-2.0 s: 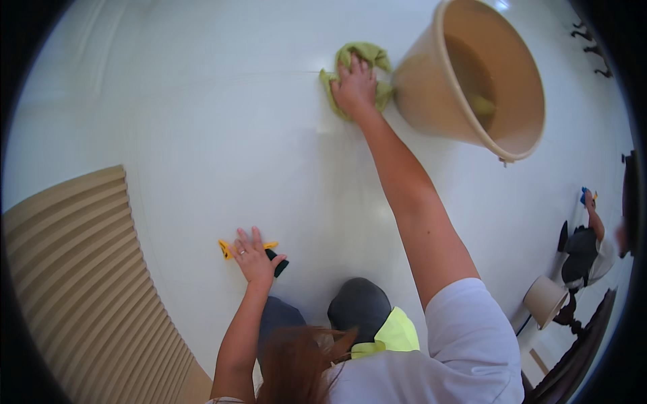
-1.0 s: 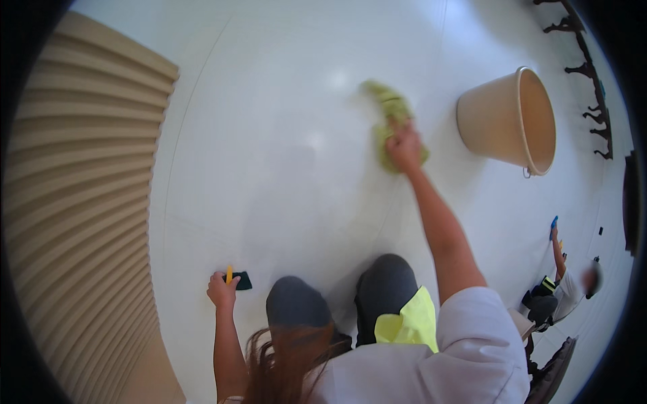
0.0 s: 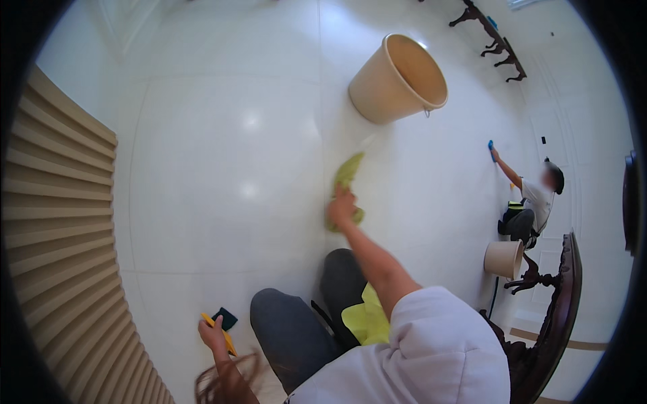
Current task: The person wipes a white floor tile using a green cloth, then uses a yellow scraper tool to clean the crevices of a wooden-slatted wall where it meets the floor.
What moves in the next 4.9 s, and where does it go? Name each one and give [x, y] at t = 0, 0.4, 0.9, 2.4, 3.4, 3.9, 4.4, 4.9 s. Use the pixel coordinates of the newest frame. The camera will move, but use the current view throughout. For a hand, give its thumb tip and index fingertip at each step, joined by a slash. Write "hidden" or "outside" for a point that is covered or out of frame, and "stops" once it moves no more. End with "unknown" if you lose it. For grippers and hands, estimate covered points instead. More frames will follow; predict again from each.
green cloth: [346, 188] [204, 269] [308, 99] [150, 175] [206, 142] [218, 120] [195, 215] [179, 294]
yellow scraper: [219, 334] [216, 334] [222, 337] hidden [226, 348] stops
left hand: [220, 317]/[209, 323] [218, 320]/[205, 325] [240, 322]/[206, 329] [195, 191]/[175, 200] [205, 212]/[176, 212] unknown
right hand: [335, 202]/[338, 184] [214, 267]/[194, 258] [294, 105]/[297, 98] [159, 178]/[146, 176] [221, 149]/[209, 135] [218, 136]/[220, 122] [221, 215]/[205, 202] [199, 312]/[187, 306]

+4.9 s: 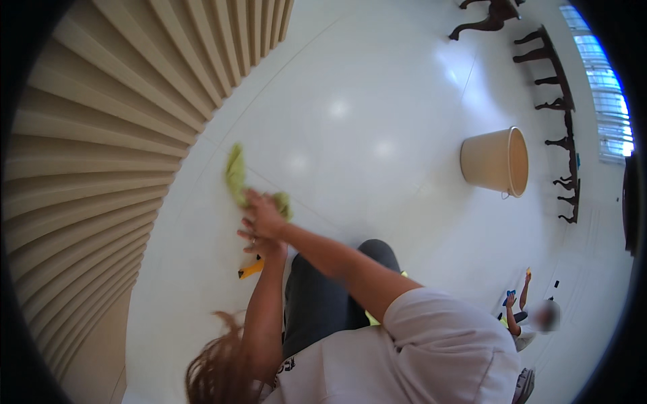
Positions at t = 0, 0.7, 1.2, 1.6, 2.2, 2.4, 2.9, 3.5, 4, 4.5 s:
green cloth: [246, 192] [355, 73] [223, 205] [385, 165] [401, 163] [404, 165] [302, 138] [350, 210] [368, 202] [223, 255]
yellow scraper: [252, 268] [252, 268] [252, 268] [268, 247] [275, 244] [278, 244] [271, 261] [252, 282] [238, 286] [307, 293]
dark green scouring pad: hidden hidden hidden [277, 254] [287, 251] [290, 252] [286, 255] [259, 288] [250, 286] [312, 293]
left hand: [288, 232]/[253, 216] [293, 241]/[253, 224] [296, 236]/[264, 220] [272, 247]/[254, 215] [282, 258]/[253, 222] [285, 258]/[254, 221] [281, 255]/[254, 218] [254, 267]/[255, 257] [244, 271]/[243, 258] [300, 286]/[311, 259]
right hand: [253, 220]/[243, 207] [345, 77]/[344, 62] [234, 214]/[213, 206] [390, 169]/[390, 151] [386, 173]/[399, 166] [390, 175]/[401, 166] [291, 149]/[293, 138] [362, 217]/[366, 199] [358, 197]/[360, 195] [250, 231]/[242, 216]

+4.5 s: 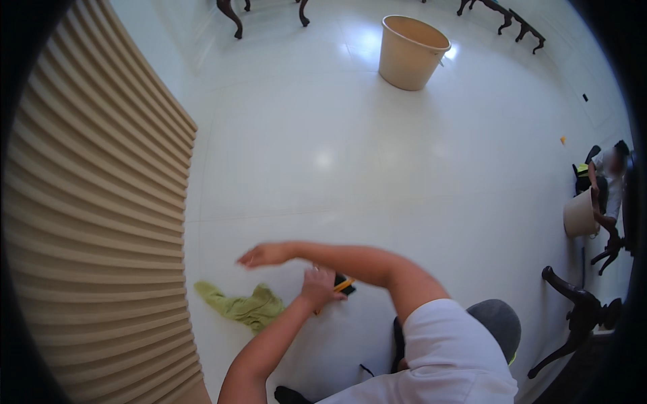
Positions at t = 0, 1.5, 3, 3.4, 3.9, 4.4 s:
green cloth: [246, 307] [246, 307] [243, 391] [244, 367] [256, 357] [260, 355]
yellow scraper: [337, 289] [351, 258] [351, 258] [351, 258] [343, 258] [296, 327]
dark green scouring pad: [345, 286] [361, 249] [361, 249] [361, 249] [359, 240] [352, 247]
beige plastic bucket: [412, 53] [424, 79] [491, 265] stops
left hand: [344, 295]/[333, 264] [356, 229]/[316, 202] [247, 368]/[237, 358] [247, 383]/[240, 368] [252, 348]/[248, 340] [248, 352]/[254, 343]
right hand: [245, 267]/[237, 263] [454, 97]/[450, 94] [396, 245]/[417, 238] [336, 245]/[338, 230] [348, 255]/[343, 236] [276, 327]/[269, 310]

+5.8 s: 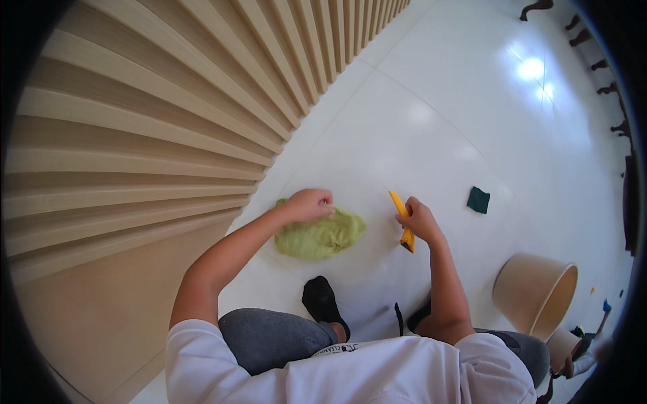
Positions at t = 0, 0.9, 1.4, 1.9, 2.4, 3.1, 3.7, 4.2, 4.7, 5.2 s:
green cloth: [321, 234] [337, 267] [368, 198] [359, 185] [349, 183] [345, 183] [355, 180] [359, 176] [348, 184] [351, 181]
yellow scraper: [403, 220] [396, 267] [388, 173] [317, 140] [309, 140] [298, 120] [307, 144] [308, 150] [301, 155] [296, 150]
left hand: [330, 220]/[328, 204] [296, 334]/[307, 319] [312, 175]/[308, 167] [311, 223]/[300, 172] stops
right hand: [397, 215]/[404, 212] [403, 281]/[393, 273] [393, 164]/[392, 144] [327, 143]/[319, 127] [312, 138]/[299, 120] [317, 139]/[302, 122] [317, 150]/[303, 131] [314, 154]/[305, 136] [307, 154]/[292, 137] [310, 163]/[296, 141]

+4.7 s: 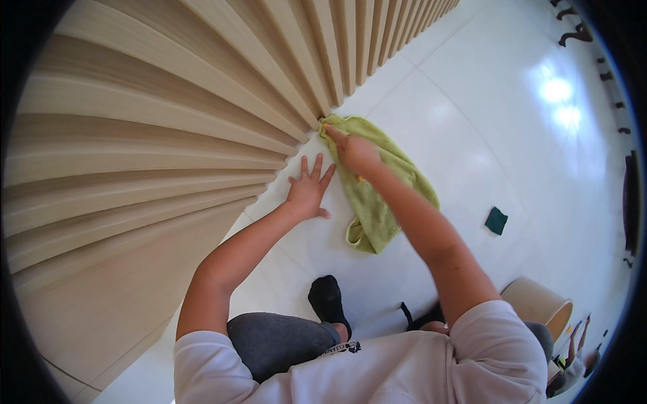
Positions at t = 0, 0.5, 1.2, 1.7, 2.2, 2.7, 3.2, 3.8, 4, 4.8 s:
yellow scraper: [342, 151] [338, 146] [336, 152] [323, 153] [320, 140] [335, 165] [314, 166] [310, 151] [313, 157] [309, 163]
left hand: [327, 217]/[332, 164] [326, 218]/[331, 166] [327, 217]/[331, 167] [327, 217]/[330, 170] [329, 217]/[331, 171] [326, 217]/[329, 171] [314, 236]/[307, 190] stops
right hand: [343, 147]/[330, 126] [344, 156]/[333, 131] [344, 163]/[332, 138] [335, 168]/[322, 143] [329, 161]/[318, 133] [336, 165]/[322, 140] [329, 182]/[313, 158] [321, 173]/[308, 145] [323, 177]/[311, 148] [321, 184]/[307, 158]

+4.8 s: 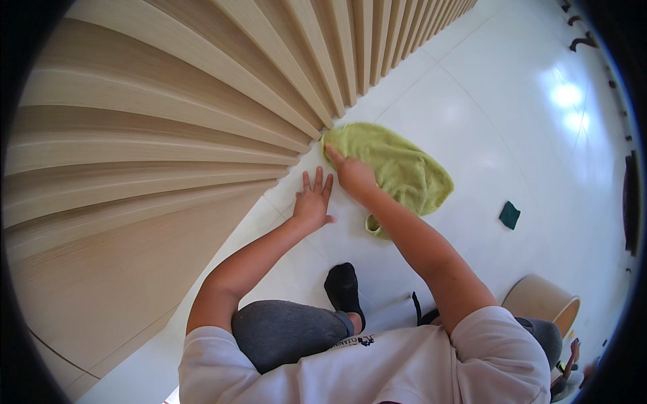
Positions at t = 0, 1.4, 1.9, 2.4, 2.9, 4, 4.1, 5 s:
green cloth: [392, 174] [390, 175] [389, 174] [387, 173] [384, 172] [382, 175] [381, 176] [374, 181]
yellow scraper: [329, 149] [319, 158] [320, 159] [318, 158] [323, 151] [309, 158] [309, 161] [300, 178]
left hand: [331, 221]/[328, 175] [332, 222]/[327, 176] [333, 222]/[328, 176] [333, 221]/[328, 176] [332, 221]/[328, 176] [328, 224]/[318, 186] [329, 226]/[318, 187] [320, 243]/[316, 200]
right hand: [339, 171]/[326, 144] [335, 168]/[315, 154] [333, 169]/[317, 155] [335, 169]/[317, 154] [334, 172]/[322, 146] [319, 179]/[302, 154] [323, 180]/[305, 156] [314, 191]/[294, 171]

